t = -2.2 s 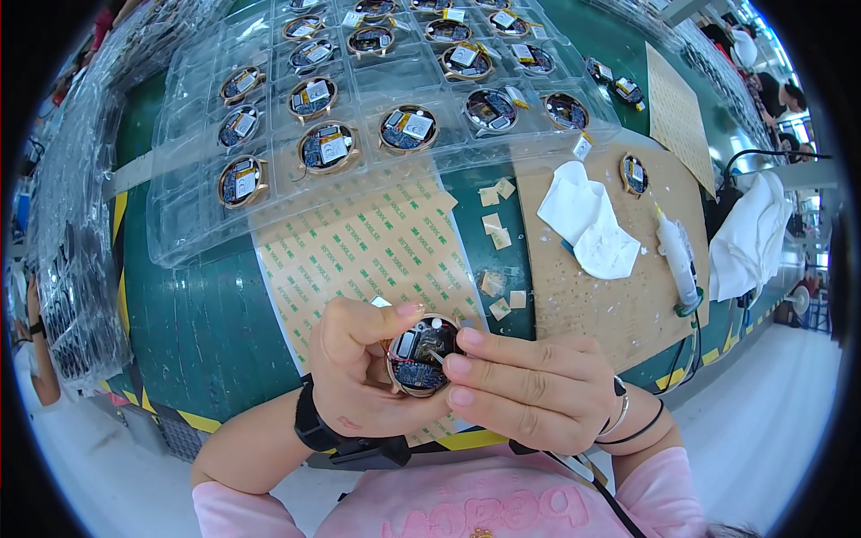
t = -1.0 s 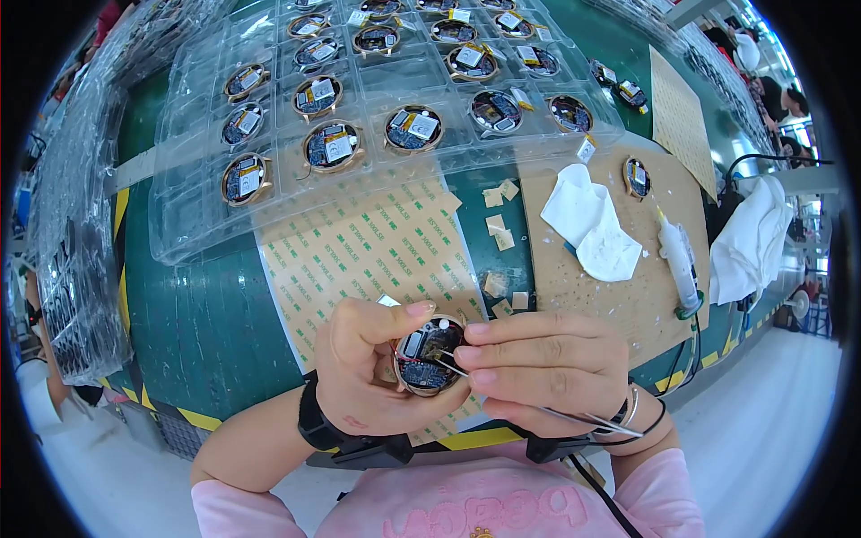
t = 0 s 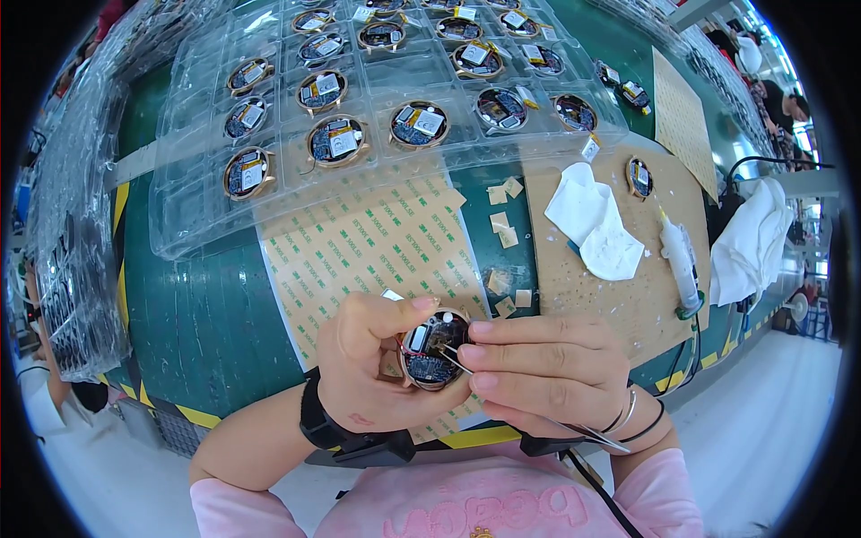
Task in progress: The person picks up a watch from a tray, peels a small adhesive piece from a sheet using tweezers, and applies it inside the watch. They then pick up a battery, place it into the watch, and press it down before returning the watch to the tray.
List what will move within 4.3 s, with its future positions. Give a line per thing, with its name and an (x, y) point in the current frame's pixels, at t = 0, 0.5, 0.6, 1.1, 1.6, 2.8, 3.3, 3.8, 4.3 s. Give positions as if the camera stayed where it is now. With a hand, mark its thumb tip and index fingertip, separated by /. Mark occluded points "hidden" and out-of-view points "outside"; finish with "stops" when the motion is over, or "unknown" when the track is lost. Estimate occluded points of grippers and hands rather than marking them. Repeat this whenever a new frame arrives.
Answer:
open round watch case: (435, 348) (435, 343) (430, 343) (440, 337) (472, 352) (460, 374) (453, 375) (454, 368) (427, 321)
metal tweezers: (535, 406) (524, 426) (515, 428) (632, 428) (564, 401) (533, 431) (527, 425) (528, 416) (551, 320)
small silver battery with yellow tape: (391, 295) (390, 291) (384, 293) (394, 287) (436, 305) (431, 327) (420, 323) hidden hidden
left hand: (475, 376)/(427, 300) (474, 381)/(420, 298) (466, 382)/(412, 303) (480, 352)/(427, 287) (488, 361)/(475, 316) (493, 381)/(472, 337) (484, 382)/(456, 343) (480, 380)/(440, 329) (465, 339)/(413, 280)
right hand: (484, 396)/(477, 377) (476, 390)/(460, 383) (472, 389)/(454, 383) (542, 390)/(558, 374) (485, 357)/(498, 338) (485, 358)/(505, 360) (480, 360)/(499, 367) (484, 360)/(499, 364) (530, 317)/(542, 309)

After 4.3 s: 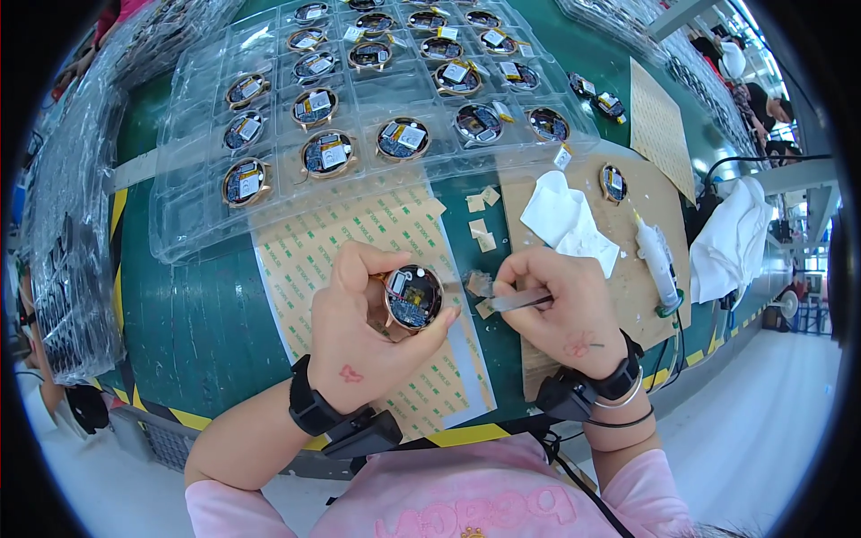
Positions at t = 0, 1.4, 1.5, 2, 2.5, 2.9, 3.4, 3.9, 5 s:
open round watch case: (413, 296) (402, 278) (404, 289) (389, 330) (405, 335) (401, 329) (406, 329) (436, 335) (466, 316)
metal tweezers: (522, 299) (541, 371) (543, 388) (495, 464) (500, 467) (496, 463) (502, 474) (578, 376) (567, 318)
small square adhesive piece: hidden hidden hidden hidden hidden hidden hidden (467, 387) (474, 316)
left hand: (446, 314)/(401, 260) (437, 309)/(410, 237) (436, 321)/(410, 251) (420, 361)/(401, 304) (428, 363)/(411, 313) (428, 359)/(410, 306) (431, 357)/(415, 308) (453, 365)/(457, 305) (474, 338)/(485, 289)
right hand: (503, 297)/(513, 288) (497, 372)/(509, 358) (482, 403)/(493, 385) (451, 470)/(461, 463) (455, 468)/(466, 465) (449, 470)/(459, 463) (462, 489)/(466, 480) (538, 377)/(539, 374) (521, 317)/(522, 311)

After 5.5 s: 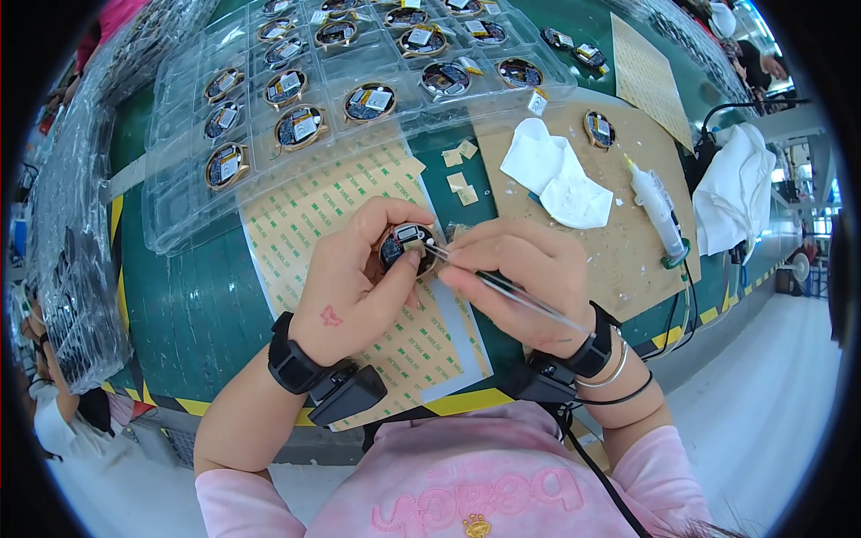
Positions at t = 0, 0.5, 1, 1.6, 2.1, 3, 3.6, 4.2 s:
open round watch case: (408, 249) (402, 252) (410, 254) (392, 226) (391, 223) (370, 224) (399, 236) (417, 264)
metal tweezers: (506, 286) (528, 273) (539, 270) (528, 280) (541, 269) (538, 274) (546, 264) (535, 270)
small square adhesive piece: (414, 249) (409, 250) (418, 252) (402, 225) (401, 223) (382, 224) (408, 236) (427, 266)
left hand: (415, 262)/(425, 223) (405, 261)/(421, 228) (416, 266)/(432, 230) (427, 264)/(399, 179) (425, 270)/(400, 183) (407, 256)/(379, 178) (425, 272)/(413, 192) (443, 297)/(441, 227)
right hand: (454, 276)/(461, 259) (477, 273)/(488, 252) (486, 277)/(494, 247) (471, 295)/(477, 267) (496, 283)/(504, 257) (495, 289)/(506, 262) (511, 279)/(518, 246) (486, 285)/(498, 262)

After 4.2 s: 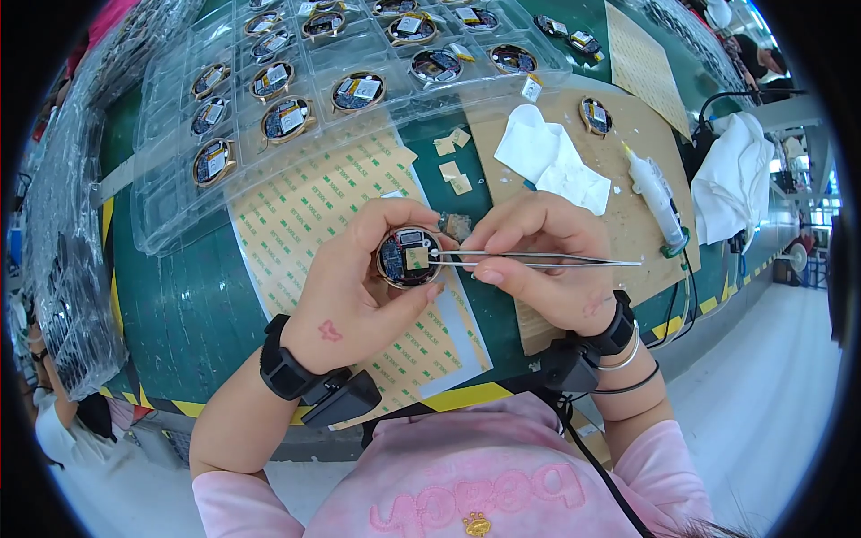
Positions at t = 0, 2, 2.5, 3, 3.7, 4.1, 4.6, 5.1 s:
open round watch case: (408, 256) (408, 259) (399, 239) (389, 252) (433, 327) (435, 312) (395, 249) (400, 230)
metal tweezers: (535, 260) (557, 227) (608, 258) (557, 289) (462, 156) (505, 131) (534, 146) (493, 184)
small square adhesive piece: (417, 257) (452, 219) (452, 205) (452, 205) hidden hidden hidden hidden
small silver battery with yellow tape: hidden hidden hidden (340, 188) (366, 264) (391, 233) (443, 238) (437, 232)
left hand: (436, 290)/(432, 215) (423, 289)/(433, 228) (420, 280)/(416, 195) (393, 311)/(397, 191) (414, 358)/(357, 119) (420, 355)/(402, 131) (400, 315)/(423, 180) (388, 251)/(418, 171)
right hand: (483, 276)/(494, 251) (493, 243)/(505, 227) (554, 208)/(533, 208) (507, 244)/(475, 255) (363, 266)/(388, 229) (420, 254)/(402, 219) (450, 241)/(458, 208) (442, 250)/(460, 218)

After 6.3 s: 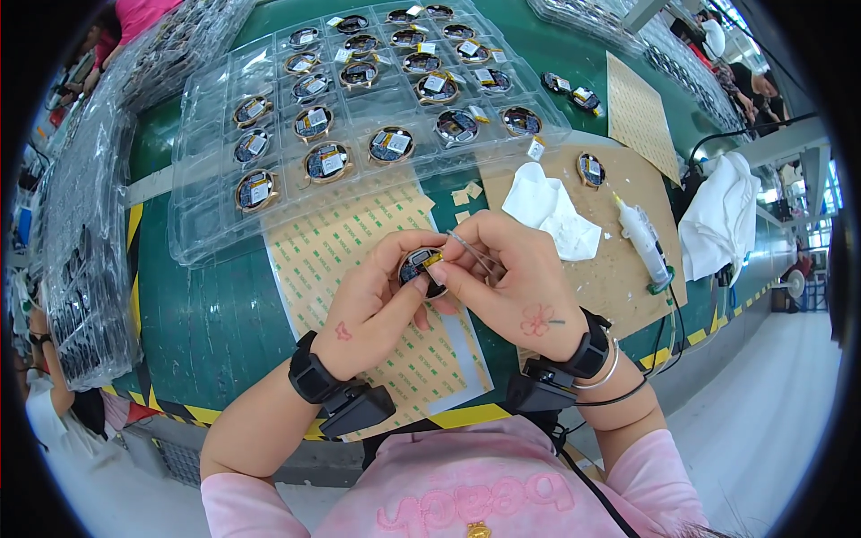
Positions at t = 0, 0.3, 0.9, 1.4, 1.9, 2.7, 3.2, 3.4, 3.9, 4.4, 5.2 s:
open round watch case: (424, 272) (423, 273) (422, 273) (420, 274) (419, 267) (410, 265) (408, 262) (409, 258) (409, 255) (399, 250) (414, 265)
metal tweezers: (472, 256) (478, 252) (482, 250) (475, 255) (465, 264) (462, 257) (454, 272) (446, 274) (446, 279) (439, 287) (457, 250)
small silver battery with yellow tape: (435, 266) (434, 269) (445, 260) (444, 264) (434, 264) (434, 263) (427, 259) (422, 260) (416, 257) (408, 252) (421, 264)
left hand: (423, 280)/(437, 237) (417, 281)/(433, 242) (412, 272)/(426, 243) (408, 274)/(423, 243) (400, 273)/(414, 237) (386, 271)/(397, 237) (384, 268)/(393, 232) (383, 273)/(392, 228) (389, 276)/(397, 224) (387, 266)/(391, 215) (401, 277)/(413, 209)
right hand: (444, 269)/(455, 257) (437, 273)/(447, 258) (439, 265)/(455, 251) (440, 268)/(450, 253) (427, 271)/(435, 260) (413, 274)/(421, 260) (412, 270)/(419, 256) (410, 272)/(415, 259) (411, 273)/(413, 258) (409, 274)/(400, 252) (423, 288)/(433, 267)

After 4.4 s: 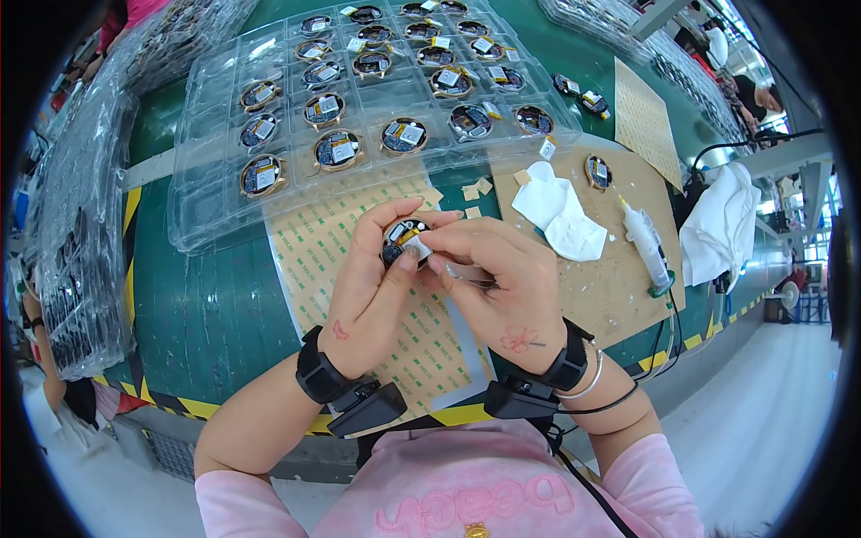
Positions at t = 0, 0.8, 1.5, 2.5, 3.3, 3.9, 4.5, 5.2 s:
open round watch case: (406, 242) (420, 258) (412, 254) (434, 272) (395, 97) stops
metal tweezers: (470, 276) (490, 239) (591, 230) (548, 254) outside outside (583, 107) (686, 240)
small silver battery with yellow tape: (416, 245) (428, 257) (422, 254) (442, 267) (400, 96) stops
open round watch case: (371, 65) (371, 65) (371, 65) (371, 65) (371, 65) (371, 63) (431, 201) (426, 255)
left hand: (414, 252)/(421, 200) (432, 263)/(450, 192) (542, 321)/(543, 215) (502, 350)/(535, 234) (337, 364)/(342, 268) (289, 345)/(317, 289) (302, 266)/(340, 202) (471, 244)/(492, 214)
right hand: (437, 261)/(431, 238) (453, 276)/(465, 254) (555, 292)/(543, 262) (489, 332)/(483, 268) outside outside (463, 180)/(490, 197) (697, 167)/(638, 215)

